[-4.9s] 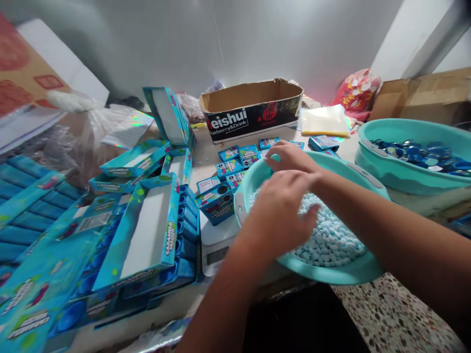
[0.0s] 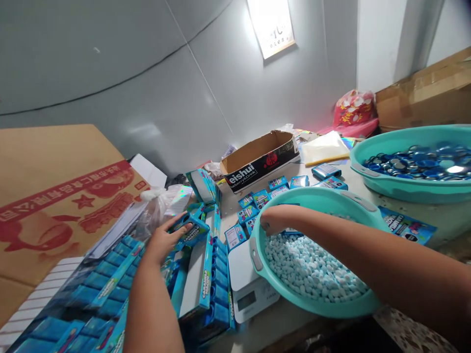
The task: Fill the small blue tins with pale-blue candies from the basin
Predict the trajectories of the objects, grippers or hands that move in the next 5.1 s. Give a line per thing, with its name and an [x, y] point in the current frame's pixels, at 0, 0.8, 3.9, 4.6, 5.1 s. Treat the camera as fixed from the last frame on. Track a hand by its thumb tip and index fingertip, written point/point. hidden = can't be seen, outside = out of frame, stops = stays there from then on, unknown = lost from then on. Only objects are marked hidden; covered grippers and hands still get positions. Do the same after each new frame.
small blue candy tin: [292, 234] [292, 234] [289, 221] [234, 212] [242, 227]
left hand: [194, 223]/[188, 213] [201, 230]/[197, 217] [269, 222]/[253, 203] [242, 215]/[230, 213] [247, 229]/[237, 219]
right hand: [271, 238]/[269, 233] [272, 242]/[271, 236] [287, 223]/[283, 212] [242, 199]/[243, 195] unknown

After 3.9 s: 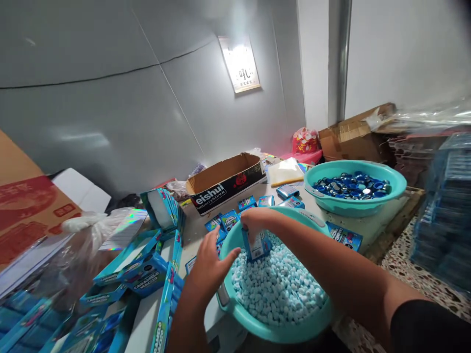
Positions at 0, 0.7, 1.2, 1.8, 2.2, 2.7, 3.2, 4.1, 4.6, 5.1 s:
small blue candy tin: [256, 243] [198, 240] [207, 257] [206, 274] [208, 283] [208, 283] [208, 283] [207, 275] [208, 273] [191, 252]
left hand: [236, 248]/[220, 228] [207, 243]/[194, 241] [213, 258]/[202, 248] [211, 262]/[192, 243] [202, 249]/[183, 237] [167, 262]/[156, 256] [179, 249]/[175, 245] [218, 286]/[203, 250] [207, 291]/[210, 246] [210, 257]/[182, 231]
right hand: [254, 246]/[251, 234] [208, 225]/[210, 220] unknown

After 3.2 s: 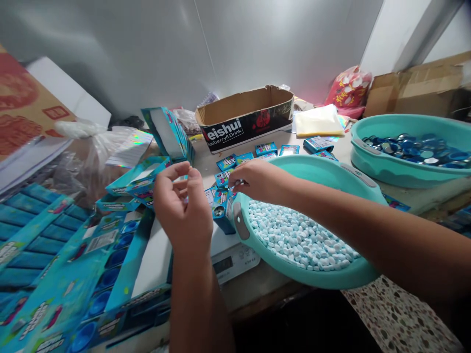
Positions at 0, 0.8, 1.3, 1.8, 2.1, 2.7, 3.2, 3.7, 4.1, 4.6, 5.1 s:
small blue candy tin: [224, 214] [224, 207] [225, 205] [211, 178] [249, 181] [246, 179] [246, 183] [232, 175] [214, 199] [219, 209] [221, 210]
left hand: [196, 169]/[190, 165] [235, 218]/[219, 182] [221, 220]/[227, 180] [230, 190]/[198, 150] [243, 189]/[244, 153] [242, 189]/[246, 157] [242, 189]/[247, 158] [240, 187]/[220, 151] [225, 201]/[202, 174] [220, 205]/[208, 177] [216, 203]/[214, 177]
right hand: [235, 188]/[231, 190] [271, 196]/[259, 190] [278, 194]/[265, 195] unknown

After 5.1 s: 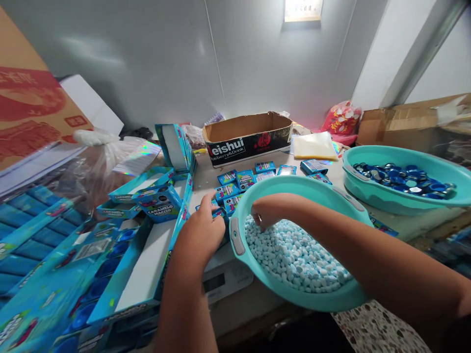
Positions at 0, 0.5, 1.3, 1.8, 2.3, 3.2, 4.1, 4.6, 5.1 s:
left hand: [215, 216]/[215, 191] [197, 197]/[192, 181] [195, 194]/[171, 175] [243, 208]/[247, 193] [242, 209]/[245, 187] [241, 209]/[244, 198] [241, 214]/[245, 206] [245, 215]/[247, 209] [217, 212]/[219, 204]
right hand: [266, 233]/[260, 228] [268, 235]/[265, 232] [273, 234]/[267, 236] [261, 212]/[255, 215] [241, 208]/[241, 202] [241, 207]/[239, 203] [242, 215]/[240, 210] [246, 216]/[243, 211] [263, 205]/[254, 205]

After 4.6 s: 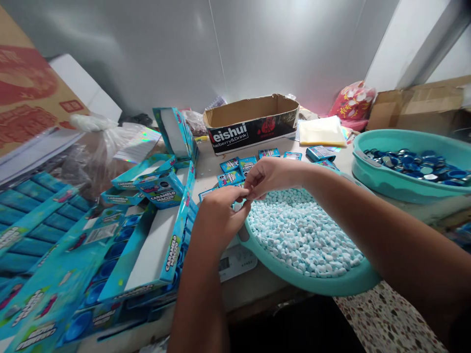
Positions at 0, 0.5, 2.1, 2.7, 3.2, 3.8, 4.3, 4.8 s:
small blue candy tin: [226, 217] [226, 217] [226, 217] [226, 217] [220, 202] [255, 184] [260, 189] [271, 190]
left hand: [249, 201]/[251, 195] [220, 197]/[221, 190] [229, 196]/[234, 190] [226, 196]/[231, 192] [221, 210]/[209, 188] [246, 195]/[256, 177] [246, 201]/[259, 183] [256, 201]/[264, 185]
right hand: [250, 202]/[247, 198] [267, 192]/[258, 192] [237, 187]/[229, 180] [261, 217]/[258, 206] [259, 192]/[264, 192] [262, 173]/[254, 172] [263, 173]/[257, 173] [264, 173]/[259, 171]

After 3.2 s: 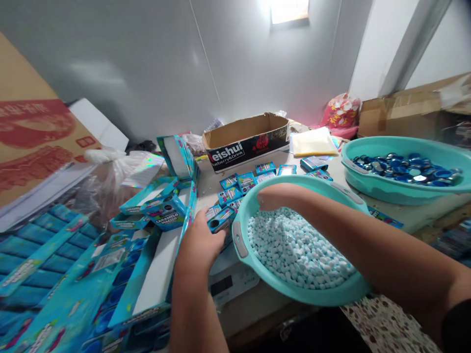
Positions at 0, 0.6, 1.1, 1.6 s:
small blue candy tin: [220, 221] [246, 203] [250, 208] [258, 209]
left hand: [222, 228]/[209, 208] [243, 212]/[252, 194] [244, 218]/[254, 200] [253, 217]/[259, 201]
right hand: [258, 207]/[262, 206] [258, 189]/[251, 188] [259, 189]/[253, 189] [260, 189]/[255, 187]

